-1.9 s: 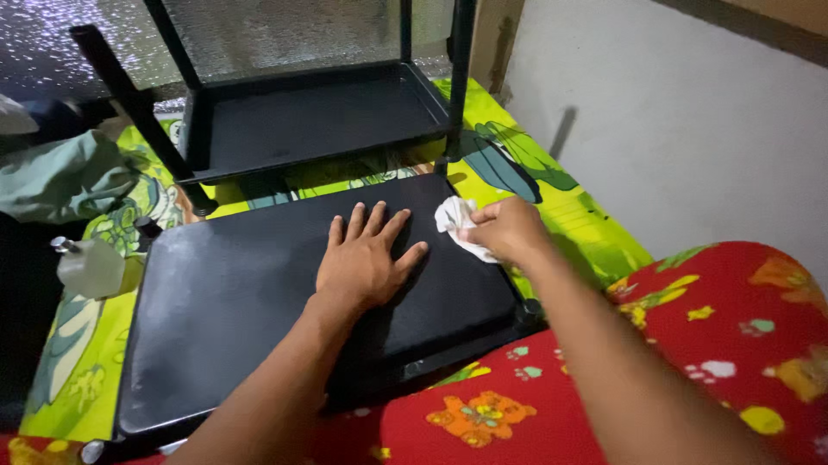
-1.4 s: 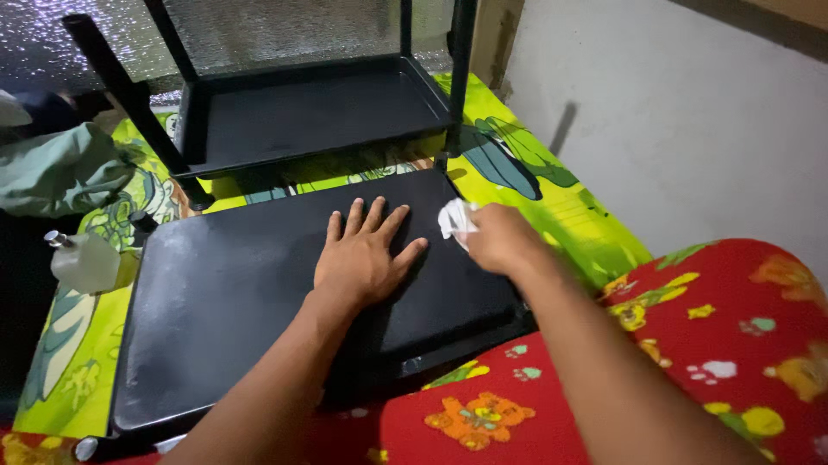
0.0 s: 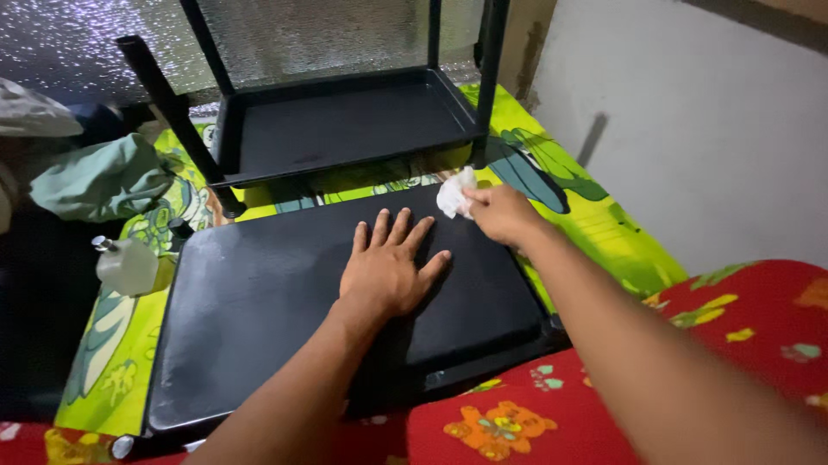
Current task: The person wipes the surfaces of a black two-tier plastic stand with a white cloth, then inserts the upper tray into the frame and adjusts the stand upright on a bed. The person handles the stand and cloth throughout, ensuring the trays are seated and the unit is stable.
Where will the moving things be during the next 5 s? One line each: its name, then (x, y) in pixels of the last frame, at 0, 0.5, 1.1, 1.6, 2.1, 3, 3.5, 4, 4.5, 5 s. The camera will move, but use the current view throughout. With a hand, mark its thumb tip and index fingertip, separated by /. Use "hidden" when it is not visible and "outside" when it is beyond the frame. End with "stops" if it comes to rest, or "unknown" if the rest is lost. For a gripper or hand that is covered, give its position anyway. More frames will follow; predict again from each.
white cloth: (455, 194) (502, 273) (459, 199) (455, 186) (488, 259) (464, 212) (464, 204) (492, 271) (472, 226) (447, 183)
right hand: (465, 207)/(465, 192) (497, 283)/(522, 294) (464, 219)/(472, 196) (456, 197)/(459, 192) (493, 270)/(504, 278) (468, 213)/(472, 218) (467, 208)/(477, 221) (491, 291)/(500, 278) (464, 245)/(479, 221) (424, 200)/(430, 185)

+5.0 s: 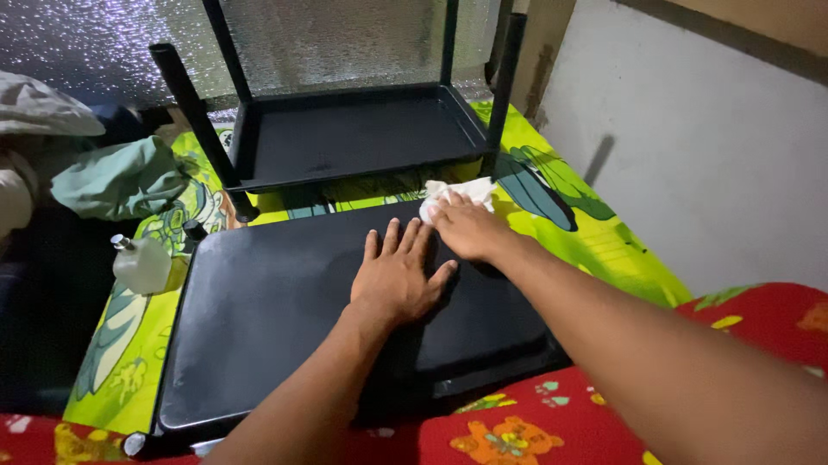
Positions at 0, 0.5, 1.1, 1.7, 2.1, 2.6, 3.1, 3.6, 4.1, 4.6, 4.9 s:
white cloth: (457, 196) (447, 208) (421, 197) (238, 230) (307, 219) (423, 196) (397, 206) (243, 241) (267, 247) (211, 272) (213, 273)
left hand: (451, 264)/(428, 220) (444, 248)/(412, 208) (468, 217)/(449, 193) (304, 230)/(273, 211) (370, 223)/(342, 201) (467, 207)/(454, 187) (437, 228)/(427, 206) (295, 264)/(292, 233) (269, 266)/(267, 255) (271, 286)/(203, 250) (247, 304)/(194, 269)
right hand: (433, 211)/(439, 197) (497, 211)/(506, 197) (498, 234)/(500, 227) (497, 235)/(499, 230) (495, 235)/(499, 229) (496, 234)/(499, 228) (496, 236)/(498, 232) (496, 236)/(498, 233) (474, 266)/(513, 261) (481, 255)/(529, 291) (484, 251)/(515, 288)

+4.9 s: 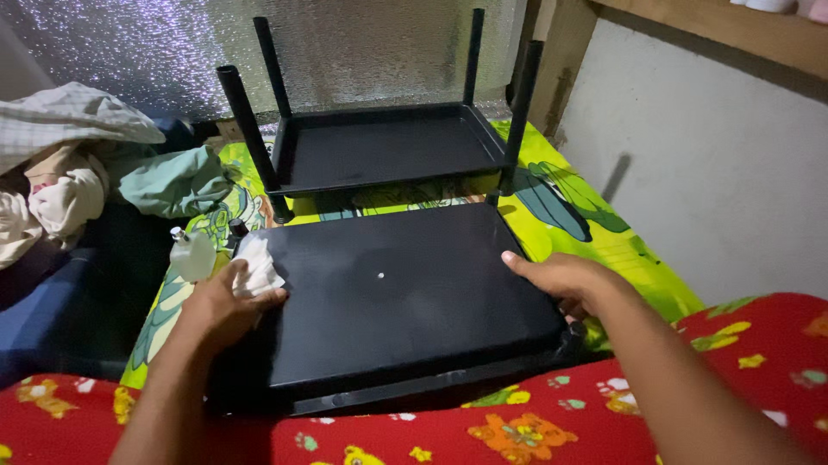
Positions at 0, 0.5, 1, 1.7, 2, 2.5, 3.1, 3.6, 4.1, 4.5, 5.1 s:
white cloth: (256, 267) (256, 245) (435, 291) (438, 191) (444, 168) (486, 180) (540, 171) (362, 178) (535, 158) (547, 164) (331, 163)
black plastic tray without posts: (383, 297) (384, 284) (376, 277) (362, 222) (361, 206) (366, 194) (356, 200) (371, 197) (357, 199) (360, 202) (369, 197)
left hand: (285, 297)/(239, 264) (269, 253)/(253, 243) (455, 329)/(425, 273) (449, 244)/(430, 187) (451, 215)/(431, 175) (474, 165)/(465, 143) (542, 171)/(513, 165) (365, 170)/(364, 159) (539, 149)/(516, 157) (552, 161)/(525, 163) (330, 157)/(296, 193)
right hand: (505, 257)/(534, 295) (516, 258)/(534, 281) (522, 247)/(538, 271) (615, 128)/(563, 160) (572, 131)/(555, 148) (583, 116)/(567, 149) (592, 111)/(570, 155) stops

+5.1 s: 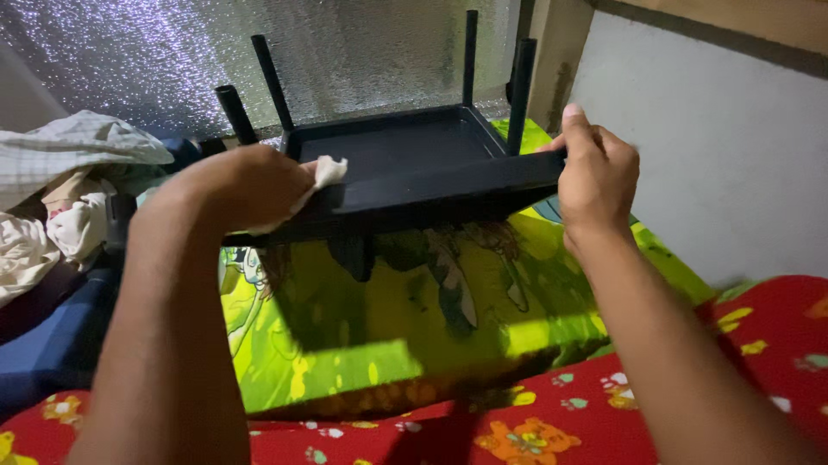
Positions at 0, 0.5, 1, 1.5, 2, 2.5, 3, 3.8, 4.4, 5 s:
white cloth: (321, 176) (504, 171) (426, 183) (305, 197) (470, 175) (301, 195) (385, 183) (368, 186) (416, 185) (449, 181)
left hand: (319, 169)/(289, 206) (520, 166)/(465, 182) (422, 184)/(408, 199) (299, 207)/(295, 207) (486, 174)/(465, 174) (289, 203)/(284, 217) (382, 190)/(375, 196) (369, 194)/(353, 210) (424, 197)/(413, 192) (453, 190)/(440, 192)

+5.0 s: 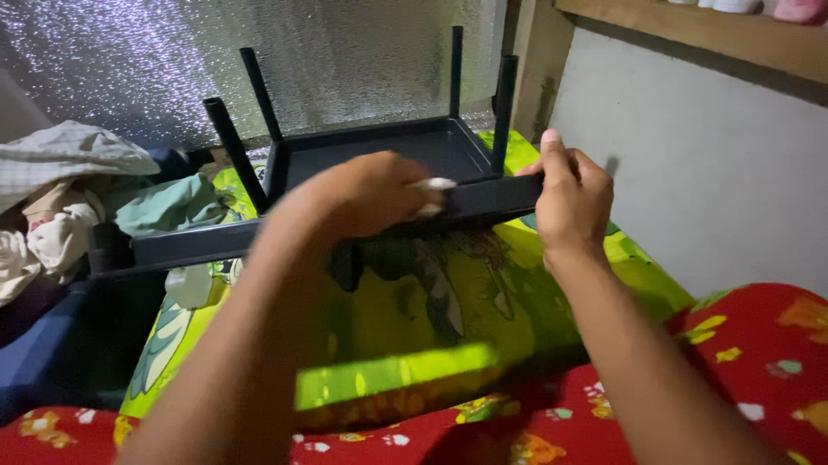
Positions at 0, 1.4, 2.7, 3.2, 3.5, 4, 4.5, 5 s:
white cloth: (433, 192) (362, 203) hidden hidden hidden (152, 276) (163, 266) (122, 217)
black plastic tray without posts: (339, 229) (347, 223) (358, 250) (364, 251) (367, 239) (362, 206) stops
left hand: (437, 201)/(425, 203) (361, 208)/(355, 219) (194, 266)/(206, 273) (195, 292)/(201, 276) (186, 314)/(200, 253) (105, 217)/(176, 245) (100, 204)/(187, 244) (155, 189)/(143, 196)
right hand: (552, 131)/(531, 173) (555, 130)/(536, 170) (557, 162)/(557, 175) (584, 143)/(549, 181) (591, 184)/(562, 166) (590, 145)/(573, 172) (573, 125)/(569, 136) (560, 128)/(558, 136)

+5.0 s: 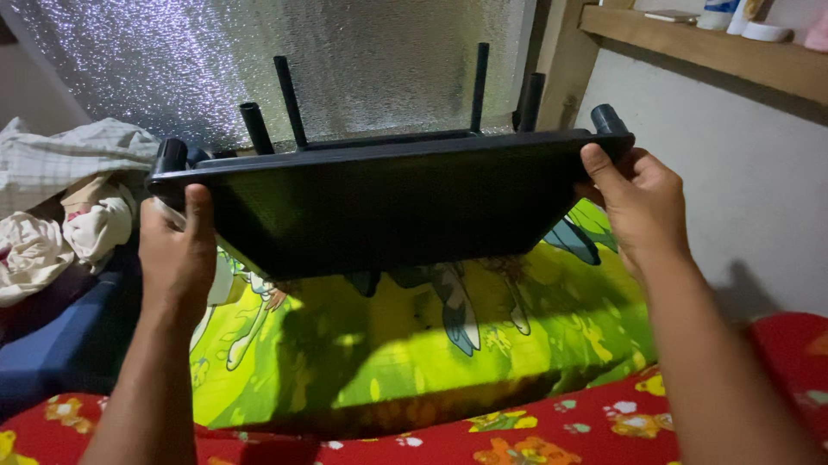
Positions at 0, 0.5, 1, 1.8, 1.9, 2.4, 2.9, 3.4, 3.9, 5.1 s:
white cloth: (171, 216) (171, 196) (184, 171) (262, 249) (253, 255) (254, 236) (271, 269) (272, 302) (265, 308) (263, 199)
black plastic tray without posts: (395, 209) (400, 209) (425, 277) (436, 342) (434, 348) (425, 324) (432, 355) (438, 389) (442, 388) (446, 364)
left hand: (203, 191)/(188, 196) (207, 163)/(197, 178) (228, 152)/(220, 203) (279, 252)/(280, 267) (278, 260)/(276, 271) (268, 253)/(265, 261) (291, 267)/(284, 280) (302, 299)/(270, 332) (299, 300)/(266, 324) (290, 189)/(255, 196)
right hand: (592, 146)/(589, 152) (594, 138)/(588, 157) (614, 163)/(621, 151) (565, 245)/(568, 248) (562, 250)/(565, 253) (558, 231)/(563, 233) (559, 243)/(557, 228) (561, 275)/(554, 255) (566, 271)/(554, 254) (512, 164)/(535, 159)

